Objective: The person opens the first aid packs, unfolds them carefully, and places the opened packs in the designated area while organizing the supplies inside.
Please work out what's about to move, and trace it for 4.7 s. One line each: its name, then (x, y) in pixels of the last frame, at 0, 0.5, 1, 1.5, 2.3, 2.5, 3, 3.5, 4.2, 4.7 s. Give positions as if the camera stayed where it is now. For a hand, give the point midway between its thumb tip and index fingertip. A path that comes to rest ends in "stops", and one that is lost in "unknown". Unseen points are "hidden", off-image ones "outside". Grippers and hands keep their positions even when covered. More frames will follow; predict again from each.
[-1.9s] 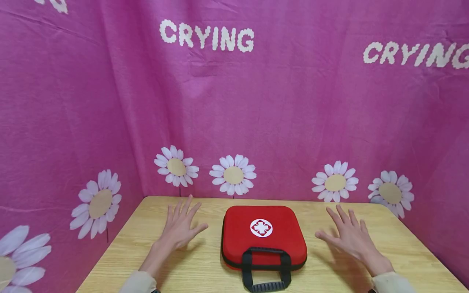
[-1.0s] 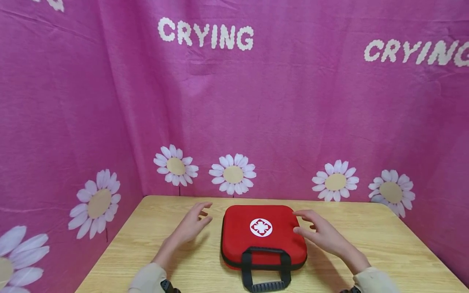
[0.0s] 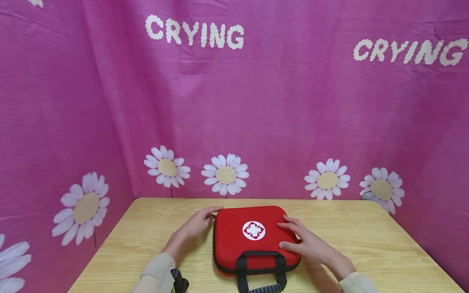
red first aid case: (256, 239) (256, 242) (256, 245) (256, 245) (255, 243) (254, 243) (254, 243) (252, 236) (250, 230) (249, 229)
left hand: (222, 210) (223, 213) (224, 214) (223, 215) (216, 219) (215, 220) (217, 220) (215, 218) (210, 223) (212, 222)
right hand: (280, 231) (279, 232) (279, 235) (279, 238) (276, 234) (275, 232) (272, 241) (271, 235) (266, 229) (265, 231)

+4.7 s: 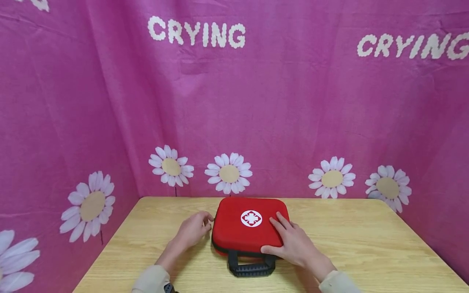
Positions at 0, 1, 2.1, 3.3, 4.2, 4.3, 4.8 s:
left hand: (215, 221) (220, 213) (215, 224) (215, 236) (215, 228) (217, 230) (226, 241)
right hand: (268, 229) (269, 235) (269, 234) (266, 233) (281, 233) stops

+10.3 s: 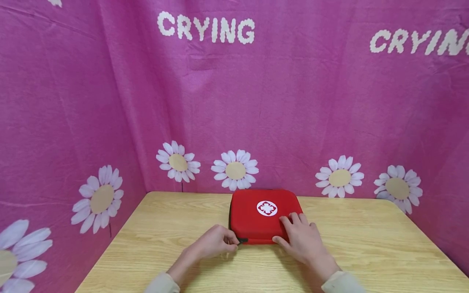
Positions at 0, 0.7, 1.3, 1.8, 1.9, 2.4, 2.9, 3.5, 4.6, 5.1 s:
red first aid case: (267, 216) (269, 220) (268, 222) (269, 227) (269, 227) (268, 226) (267, 226) (265, 226) stops
left hand: (240, 244) (237, 229) (240, 217) (247, 223) (250, 225) (243, 216) (261, 238) (269, 243) (273, 235) (271, 232)
right hand: (278, 226) (286, 221) (285, 228) (289, 221) (292, 218) (291, 228) (293, 225) (293, 239) (297, 241) (297, 242)

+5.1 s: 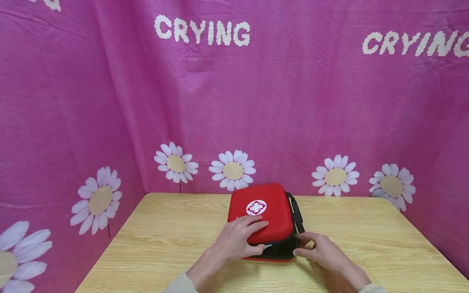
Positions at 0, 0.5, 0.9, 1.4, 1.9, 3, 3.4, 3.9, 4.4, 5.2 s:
red first aid case: (262, 221) (260, 219) (257, 221) (245, 219) (239, 216) (239, 221) stops
left hand: (268, 230) (253, 220) (236, 207) (213, 201) (195, 205) (191, 232) (189, 233) (190, 238) (189, 231) (216, 226)
right hand: (293, 240) (293, 239) (293, 240) (292, 239) (293, 239) (298, 232) (301, 232) (304, 229) (303, 229) (299, 226)

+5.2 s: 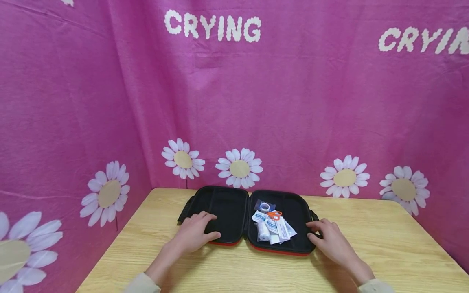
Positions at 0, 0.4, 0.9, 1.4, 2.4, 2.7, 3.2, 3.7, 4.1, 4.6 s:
white adhesive bandage packets: (283, 230) (283, 230) (283, 230) (283, 228) (281, 227) (286, 225) (296, 220) (292, 219) (300, 217) (300, 219)
left hand: (222, 224) (244, 225) (253, 231) (254, 231) unknown
right hand: (306, 226) (301, 225) (292, 223) (287, 226) (289, 228) (293, 225) (304, 220) (302, 216) (310, 214) (308, 219)

